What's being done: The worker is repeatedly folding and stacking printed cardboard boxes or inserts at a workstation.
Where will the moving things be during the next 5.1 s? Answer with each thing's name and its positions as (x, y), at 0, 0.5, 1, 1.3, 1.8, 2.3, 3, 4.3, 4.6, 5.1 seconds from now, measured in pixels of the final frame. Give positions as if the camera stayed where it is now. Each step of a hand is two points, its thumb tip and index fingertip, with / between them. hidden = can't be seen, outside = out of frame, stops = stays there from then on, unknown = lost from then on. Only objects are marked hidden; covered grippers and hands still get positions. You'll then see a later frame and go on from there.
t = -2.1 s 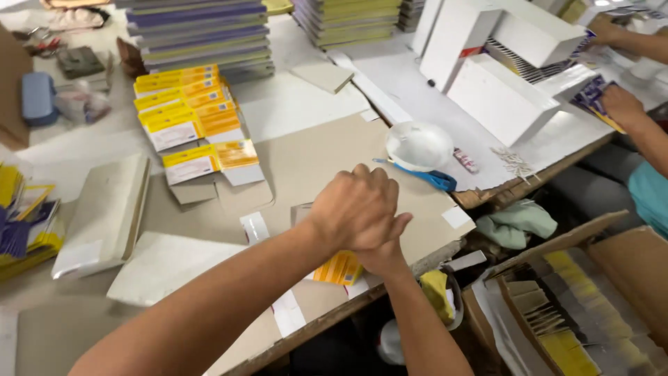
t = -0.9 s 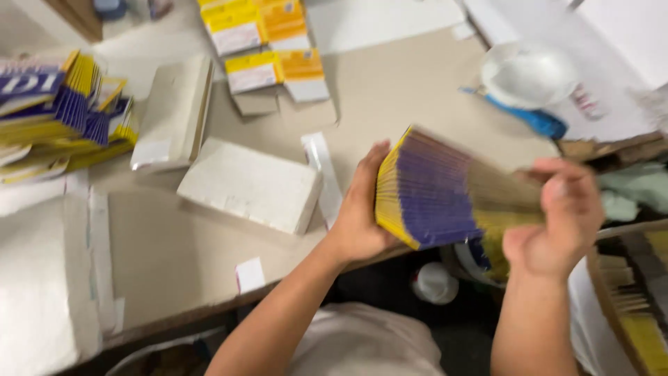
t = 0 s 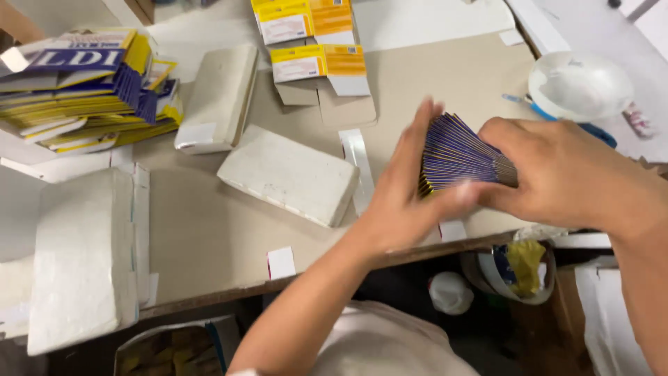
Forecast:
bundle of folded yellow and blue cartons: (464, 159) (463, 170) (452, 126) (452, 161) (443, 160) (450, 166) (443, 165) (251, 271) (219, 294) (221, 239)
small stack of blue LDI cartons: hidden hidden hidden hidden hidden hidden hidden (386, 92) (261, 75) (60, 46)
left hand: (460, 184)/(433, 105) (484, 108)/(461, 132) (471, 165)/(422, 127) (452, 189)/(414, 137) (457, 171)/(403, 134) (456, 169)/(409, 133) (447, 158)/(411, 135) (178, 308)/(172, 256) (163, 350)/(162, 303) (178, 278)/(174, 232)
right hand: (464, 195)/(490, 149) (476, 180)/(488, 154) unknown

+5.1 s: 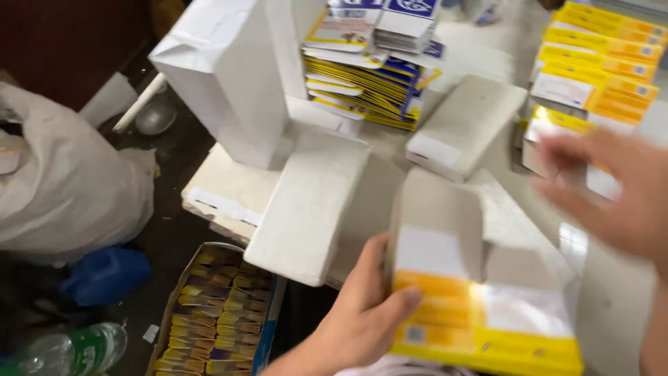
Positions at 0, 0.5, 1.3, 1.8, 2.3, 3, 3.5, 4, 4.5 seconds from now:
bundle of folded yellow and blue cartons: (475, 287) outside outside outside (427, 231) (375, 210) outside (576, 164) hidden
batch of flat yellow and orange cartons: (593, 89) (593, 89) (593, 89) (593, 89) (593, 89) (593, 89) (593, 89) (593, 89) (563, 129)
small stack of blue LDI cartons: hidden hidden hidden hidden (607, 156) (372, 25) stops
left hand: (420, 293)/(411, 239) outside outside outside (354, 251)/(360, 200) (335, 253)/(323, 216) (530, 226)/(524, 219) (536, 142)/(547, 103) (539, 141)/(536, 109)
right hand: (539, 192)/(548, 145) outside outside outside (649, 184)/(641, 183) (476, 135)/(482, 98) outside (601, 164)/(653, 134) (579, 179)/(576, 168)

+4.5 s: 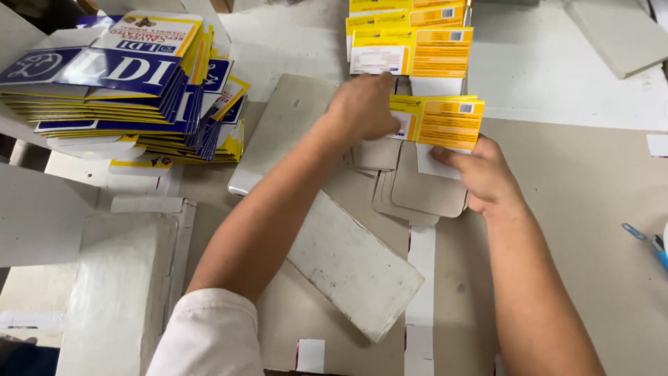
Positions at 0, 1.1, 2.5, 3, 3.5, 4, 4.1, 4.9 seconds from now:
batch of flat yellow and orange cartons: (415, 94) (425, 22) outside outside outside outside (605, 355) outside
left hand: (391, 119)/(378, 83) outside/(384, 18) outside outside/(624, 290) (646, 340)/(621, 266) outside outside/(630, 282) outside/(666, 311)
right hand: (437, 152)/(434, 140) (446, 30)/(461, 18) outside outside outside outside/(638, 348) outside/(615, 342) outside

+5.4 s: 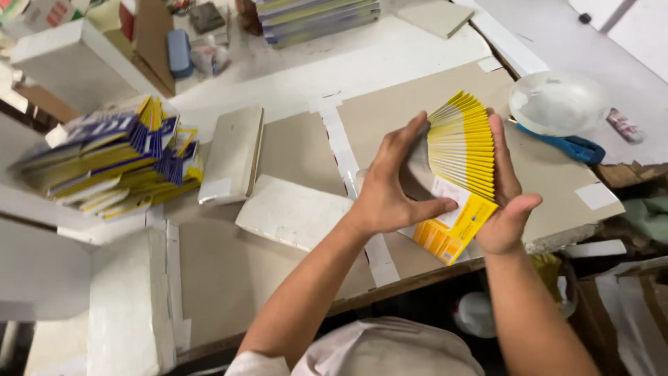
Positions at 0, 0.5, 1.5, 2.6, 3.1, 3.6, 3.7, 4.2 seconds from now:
batch of flat yellow and orange cartons: (457, 172) (451, 174) (440, 179) (415, 223) (408, 176) (480, 266) (455, 258) (443, 249)
left hand: (450, 207)/(420, 113) (451, 198)/(404, 108) (443, 204)/(408, 120) (482, 196)/(498, 154) (464, 208)/(487, 131) (428, 284)/(387, 209) (416, 292)/(374, 212) (416, 297)/(361, 220)
right hand: (544, 196)/(500, 122) (510, 120)/(442, 106) (441, 202)/(462, 141) (437, 191)/(463, 150) (442, 198)/(455, 121) (516, 299)/(509, 237) (551, 252)/(533, 225) (542, 241)/(485, 214)

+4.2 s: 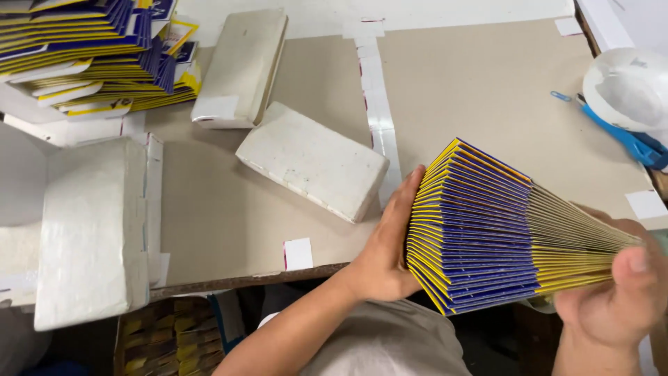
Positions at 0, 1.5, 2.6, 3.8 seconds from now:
batch of flat yellow and orange cartons: (501, 230) (406, 245) (487, 151) (486, 184)
left hand: (451, 273)/(410, 176) (415, 281)/(379, 237) (480, 231)/(414, 134) (499, 211)/(441, 134)
right hand: (643, 252)/(556, 203) (430, 234)/(423, 215) unknown

